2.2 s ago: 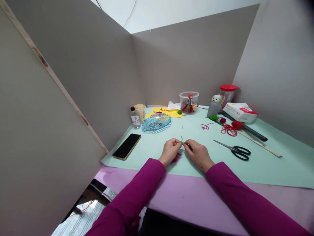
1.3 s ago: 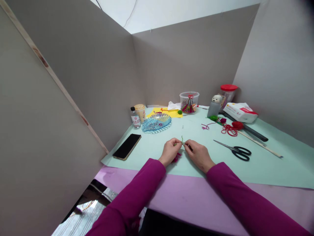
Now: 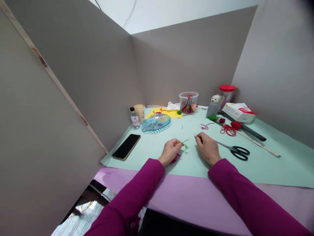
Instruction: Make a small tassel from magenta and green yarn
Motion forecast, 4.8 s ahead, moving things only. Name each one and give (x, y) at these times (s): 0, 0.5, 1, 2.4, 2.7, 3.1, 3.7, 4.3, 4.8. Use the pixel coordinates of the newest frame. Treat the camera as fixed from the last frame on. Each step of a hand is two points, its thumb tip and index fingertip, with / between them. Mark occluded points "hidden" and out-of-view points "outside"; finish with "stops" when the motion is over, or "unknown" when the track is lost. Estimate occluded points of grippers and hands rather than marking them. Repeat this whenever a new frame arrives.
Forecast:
thin metal needle: (195, 135) hidden hidden hidden hidden (188, 138) (194, 135) hidden hidden
right hand: (196, 137)/(196, 140) (187, 145)/(187, 148) (186, 146)/(186, 148) (187, 145)/(187, 147) (188, 144)/(188, 146) (189, 142)/(190, 146) (191, 140)/(192, 143) (186, 144)/(185, 148) (186, 145)/(185, 149)

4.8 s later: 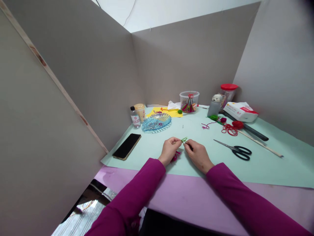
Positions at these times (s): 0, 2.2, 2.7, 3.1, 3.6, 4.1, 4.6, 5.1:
right hand: (186, 145)/(186, 149) (188, 139)/(192, 145) unknown

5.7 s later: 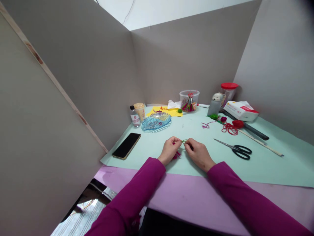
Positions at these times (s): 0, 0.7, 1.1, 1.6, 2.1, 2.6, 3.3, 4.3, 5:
thin metal needle: (192, 138) (191, 137) (190, 138) (187, 139) hidden hidden (199, 134) hidden hidden
right hand: (186, 145)/(186, 148) (193, 140)/(193, 143) (189, 142)/(188, 144) (188, 143)/(189, 146) (188, 143)/(187, 145) (187, 145)/(186, 147) (199, 137)/(198, 139) (188, 143)/(189, 145) (187, 145)/(187, 148)

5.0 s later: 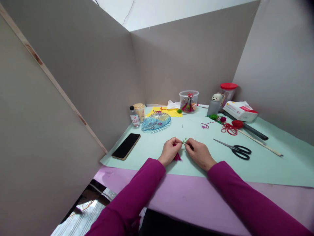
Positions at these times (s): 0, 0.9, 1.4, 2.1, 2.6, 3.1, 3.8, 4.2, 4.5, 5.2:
thin metal needle: hidden hidden (204, 131) (194, 136) hidden hidden hidden hidden hidden hidden
right hand: (187, 146)/(187, 148) (187, 144)/(186, 145) (203, 134)/(203, 135) (189, 138)/(193, 142) (195, 135)/(195, 138) (186, 145)/(186, 147) (187, 145)/(186, 147) (188, 143)/(188, 145) (195, 141)/(193, 143) (192, 139)/(194, 143)

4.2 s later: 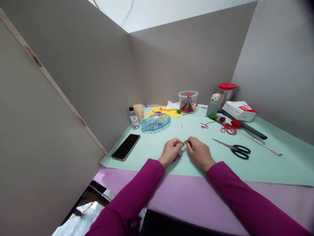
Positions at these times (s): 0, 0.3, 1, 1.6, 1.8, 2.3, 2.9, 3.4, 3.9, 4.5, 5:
thin metal needle: hidden hidden hidden (190, 137) hidden hidden hidden hidden (199, 135) hidden hidden
right hand: (188, 143)/(187, 145) (194, 141)/(193, 143) (191, 139)/(193, 143) (189, 141)/(190, 144) (192, 141)/(191, 141) (187, 145)/(186, 148) (186, 146)/(186, 149) (187, 146)/(186, 149) (199, 138)/(198, 141) (186, 147)/(184, 150) (186, 146)/(185, 150)

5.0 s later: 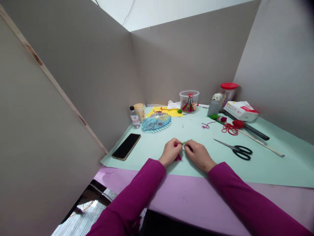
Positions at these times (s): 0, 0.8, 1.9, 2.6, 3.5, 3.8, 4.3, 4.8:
right hand: (187, 146)/(185, 150) (187, 145)/(186, 148) (189, 142)/(189, 143) (187, 146)/(187, 149) (200, 137)/(200, 139) (186, 147)/(186, 149) (186, 147)/(186, 150) (187, 145)/(187, 147)

